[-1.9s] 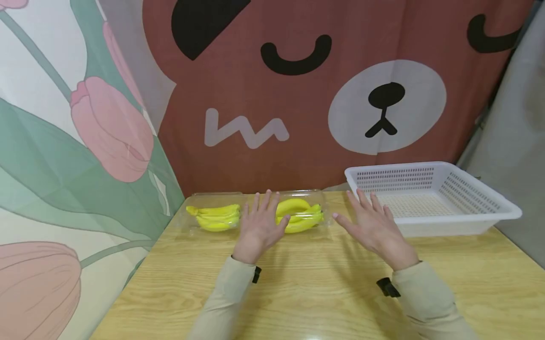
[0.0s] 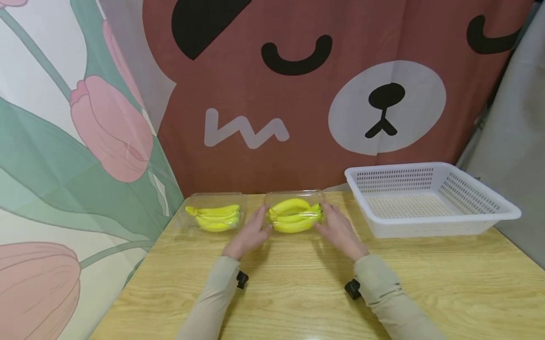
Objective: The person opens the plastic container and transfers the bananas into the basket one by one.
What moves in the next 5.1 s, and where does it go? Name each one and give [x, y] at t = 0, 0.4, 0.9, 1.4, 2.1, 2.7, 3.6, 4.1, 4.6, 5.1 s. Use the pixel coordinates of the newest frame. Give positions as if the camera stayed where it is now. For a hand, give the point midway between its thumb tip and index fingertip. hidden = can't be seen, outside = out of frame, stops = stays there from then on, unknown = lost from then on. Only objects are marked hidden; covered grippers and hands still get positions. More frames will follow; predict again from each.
clear plastic clamshell container: [295, 211] [295, 211] [296, 211] [293, 197] stops
left hand: [273, 214] [271, 214] [263, 211] [265, 212] [245, 196] [195, 202] [186, 220] [180, 224] [178, 223] [187, 224]
right hand: [319, 211] [321, 209] [320, 199] [323, 189] [303, 195] [247, 209] [234, 220] [237, 220] [235, 223] [237, 218]

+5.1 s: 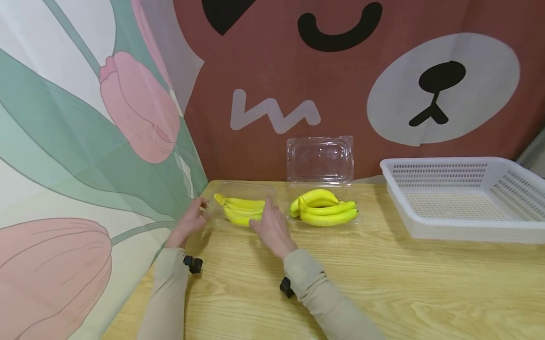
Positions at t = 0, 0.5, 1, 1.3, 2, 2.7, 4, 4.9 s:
clear plastic clamshell container: [237, 205] [235, 204] [238, 201] [238, 201] [239, 197] [239, 181] [249, 183] [249, 183]
left hand: [211, 210] [208, 207] [211, 211] [218, 205] [230, 210] [230, 208] [221, 203] [296, 220]
right hand: [261, 207] [259, 198] [263, 187] [266, 186] [264, 189] [268, 184] [335, 198] [340, 212]

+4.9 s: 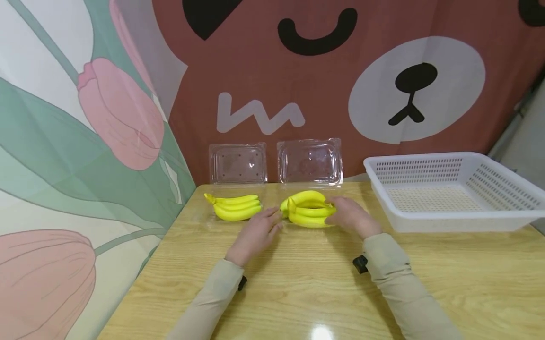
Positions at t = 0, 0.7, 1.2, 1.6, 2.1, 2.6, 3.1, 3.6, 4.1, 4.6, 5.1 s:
bunch of two yellow bananas: [309, 215] [307, 206] [323, 182] [363, 171] [411, 174] [417, 184] [419, 196] [433, 202] stops
bunch of two yellow bananas: [307, 196] [307, 196] [307, 196] [307, 196] [307, 196] [307, 196] [307, 196] [307, 196] [307, 196] [298, 204] [299, 205]
right hand: [328, 210] [326, 202] [344, 182] [385, 173] [434, 178] [443, 187] [431, 185] [374, 184] [331, 193] [317, 201] [314, 201]

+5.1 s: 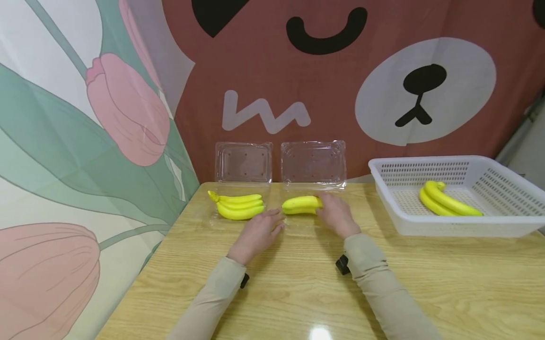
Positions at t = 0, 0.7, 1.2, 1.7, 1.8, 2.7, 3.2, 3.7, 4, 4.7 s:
bunch of two yellow bananas: [307, 204] [315, 183] [345, 169] [384, 163] [388, 164] [417, 177] [411, 192] stops
right hand: [319, 201] [328, 182] [362, 170] [400, 164] [404, 165] [436, 180] [433, 179] [417, 177] [404, 178] [367, 181]

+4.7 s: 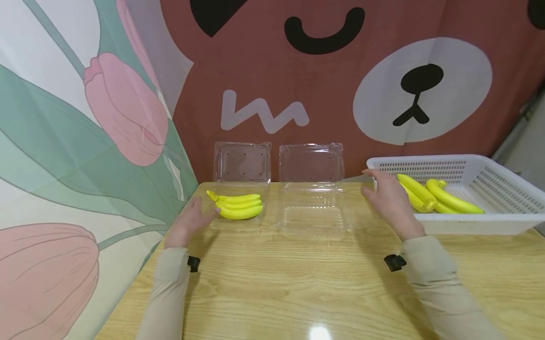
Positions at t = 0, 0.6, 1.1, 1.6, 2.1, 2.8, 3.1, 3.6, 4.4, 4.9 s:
bunch of three yellow bananas: [238, 206] [238, 206] [238, 206] [238, 206] [232, 207] [229, 202] [228, 200] [227, 199] [238, 190] [261, 177]
right hand: [366, 180] [325, 180] [280, 190] [249, 201] [247, 209] [247, 209] [245, 206] [244, 205] [254, 198] [275, 186]

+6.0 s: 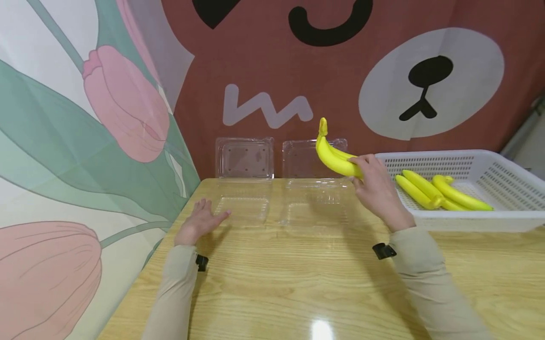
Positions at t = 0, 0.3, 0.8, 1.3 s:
bunch of three yellow bananas: [338, 160] [361, 158] [407, 161] [417, 173]
right hand: [352, 169] [377, 168] [423, 172] [429, 181]

